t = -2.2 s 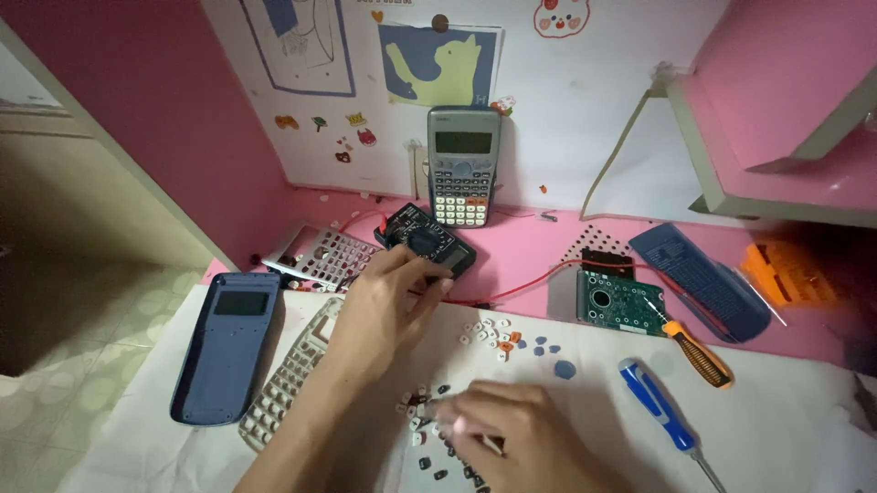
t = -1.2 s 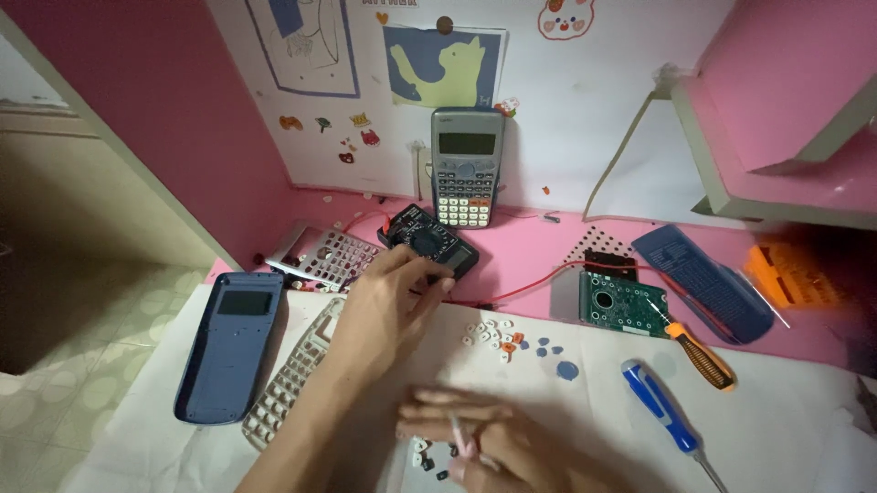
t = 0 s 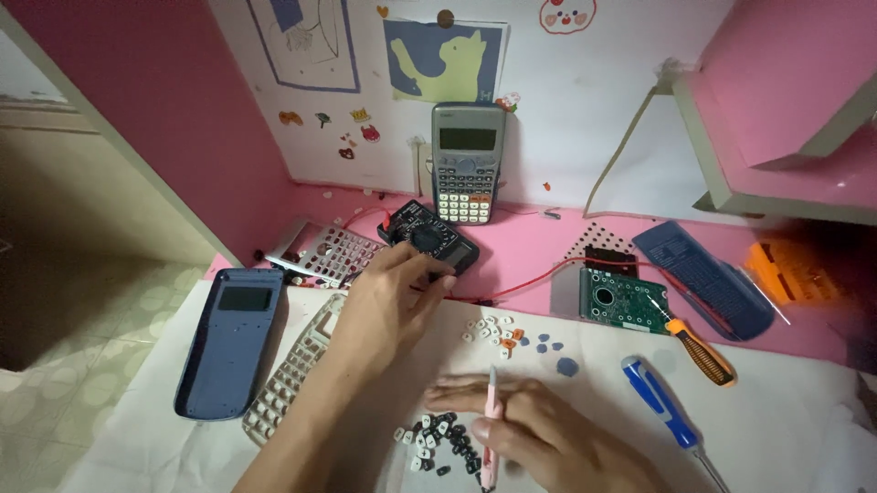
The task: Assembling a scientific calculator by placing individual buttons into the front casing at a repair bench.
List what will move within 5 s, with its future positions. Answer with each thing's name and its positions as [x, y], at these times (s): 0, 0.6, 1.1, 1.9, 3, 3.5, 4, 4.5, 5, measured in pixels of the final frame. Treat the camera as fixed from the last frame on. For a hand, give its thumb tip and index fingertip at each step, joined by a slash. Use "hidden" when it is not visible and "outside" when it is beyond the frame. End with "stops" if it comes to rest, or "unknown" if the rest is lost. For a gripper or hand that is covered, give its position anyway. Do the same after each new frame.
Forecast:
pink craft knife: [491, 425] [500, 435] [467, 444] [448, 427] [447, 426] [555, 342] [558, 319] [545, 325] [543, 325]
small white calculator button: hidden hidden hidden hidden hidden [513, 327] [511, 317] [503, 307] [502, 305]
left hand: [450, 280]/[449, 272] [452, 279]/[452, 276] [451, 282]/[450, 274] [452, 281]/[454, 278] [451, 282]/[452, 278] [515, 330]/[522, 346] [512, 324]/[518, 317] [507, 314]/[508, 310] [501, 309]/[510, 299]
right hand: [477, 424]/[424, 408] [488, 433]/[431, 423] [469, 441]/[440, 435] [450, 431]/[453, 430] [447, 436]/[443, 422] [526, 332]/[532, 331] [551, 332]/[538, 310] [535, 327]/[534, 297] [534, 332]/[531, 288]

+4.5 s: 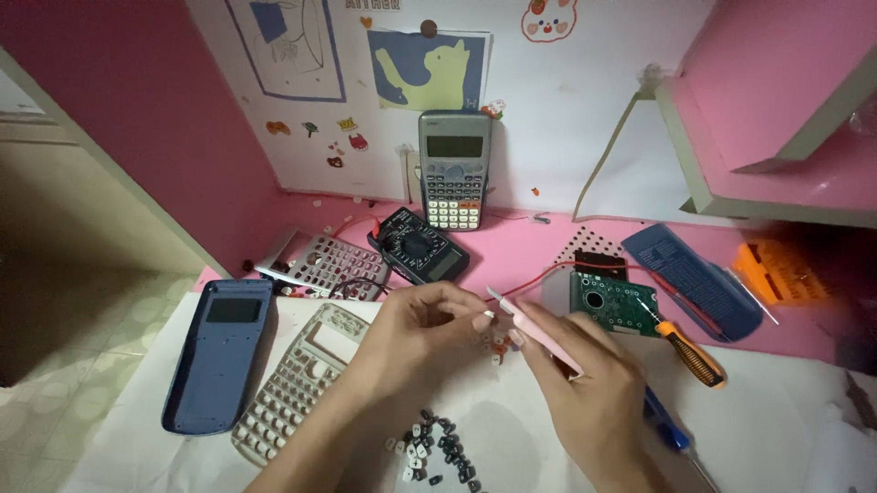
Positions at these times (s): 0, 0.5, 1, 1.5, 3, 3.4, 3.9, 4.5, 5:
pink craft knife: [532, 331] [530, 332] [517, 333] [517, 335] [514, 335] [522, 334] [519, 333] [515, 341] [513, 340]
left hand: [493, 322]/[494, 317] [488, 317]/[497, 306] [490, 316]/[497, 317] [487, 320]/[492, 316] [486, 314]/[490, 312] [481, 310]/[486, 306] [484, 308]/[496, 289] [483, 319]/[467, 268] [489, 324]/[475, 260]
right hand: [521, 333]/[520, 303] [521, 339]/[518, 294] [508, 346]/[503, 313] [509, 345]/[502, 315] [505, 345]/[500, 320] [516, 345]/[512, 319] [514, 346]/[509, 315] [505, 351]/[498, 321] [504, 350]/[489, 314]

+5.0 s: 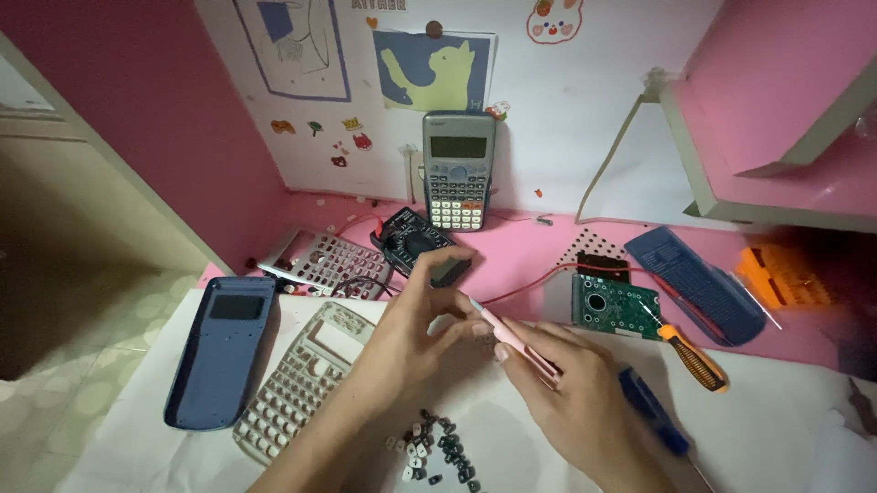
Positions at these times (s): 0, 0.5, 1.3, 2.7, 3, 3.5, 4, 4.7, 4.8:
left hand: [489, 325]/[476, 261] [461, 321]/[468, 258] [484, 324]/[476, 248] [472, 335]/[464, 237] [484, 314]/[452, 233] [478, 317]/[446, 236] [481, 308]/[450, 233] [481, 310]/[452, 239] [479, 312]/[456, 240]

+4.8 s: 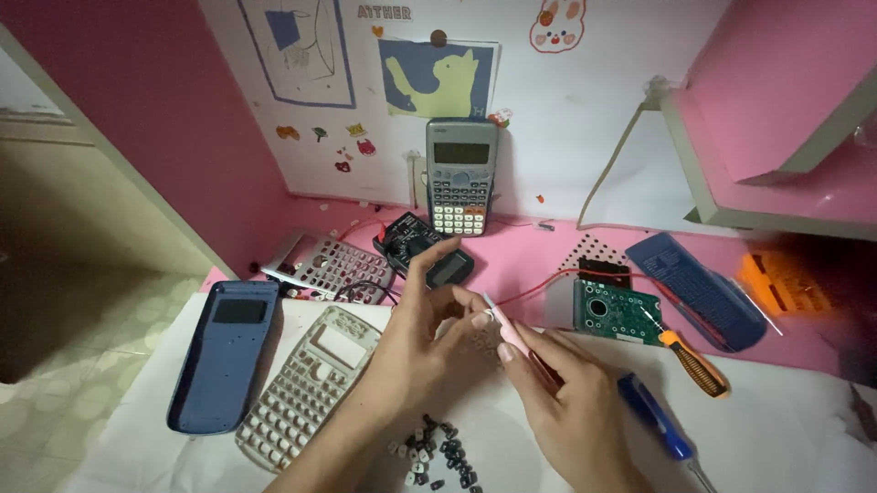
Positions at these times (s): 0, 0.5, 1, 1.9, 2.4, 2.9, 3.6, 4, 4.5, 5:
left hand: [484, 315]/[462, 244] [485, 321]/[463, 245] [482, 316]/[460, 243] [493, 322]/[469, 249] [484, 313]/[461, 242] [484, 325]/[464, 239] [490, 323]/[467, 238] [485, 321]/[460, 233] [491, 315]/[461, 244] [490, 313]/[478, 265]

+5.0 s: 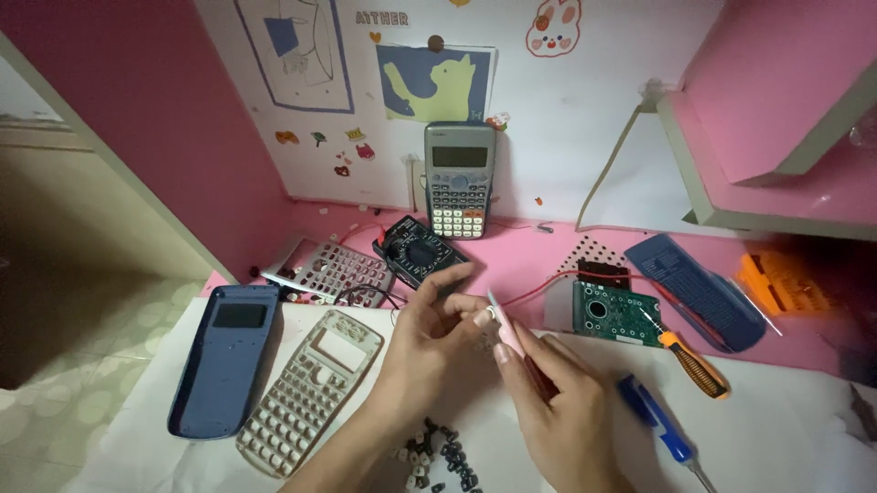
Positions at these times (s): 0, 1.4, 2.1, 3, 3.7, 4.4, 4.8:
left hand: [489, 315]/[476, 266] [496, 319]/[498, 310] [497, 320]/[501, 313] [492, 316]/[499, 309] [496, 319]/[501, 312] [500, 323]/[506, 318] [502, 319]/[510, 316]

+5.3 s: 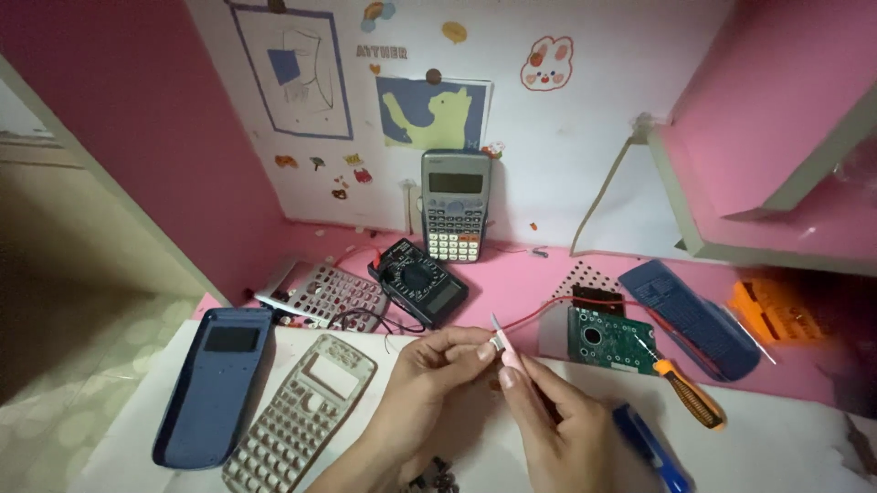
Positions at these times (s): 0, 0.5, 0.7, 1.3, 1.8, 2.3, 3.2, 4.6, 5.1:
left hand: [493, 349]/[499, 344] [490, 350]/[494, 343] [494, 351]/[500, 345] [495, 354]/[500, 348] [494, 356]/[501, 347] [490, 353]/[499, 342] [494, 357]/[500, 345] [488, 350]/[501, 352] [490, 353]/[496, 364]

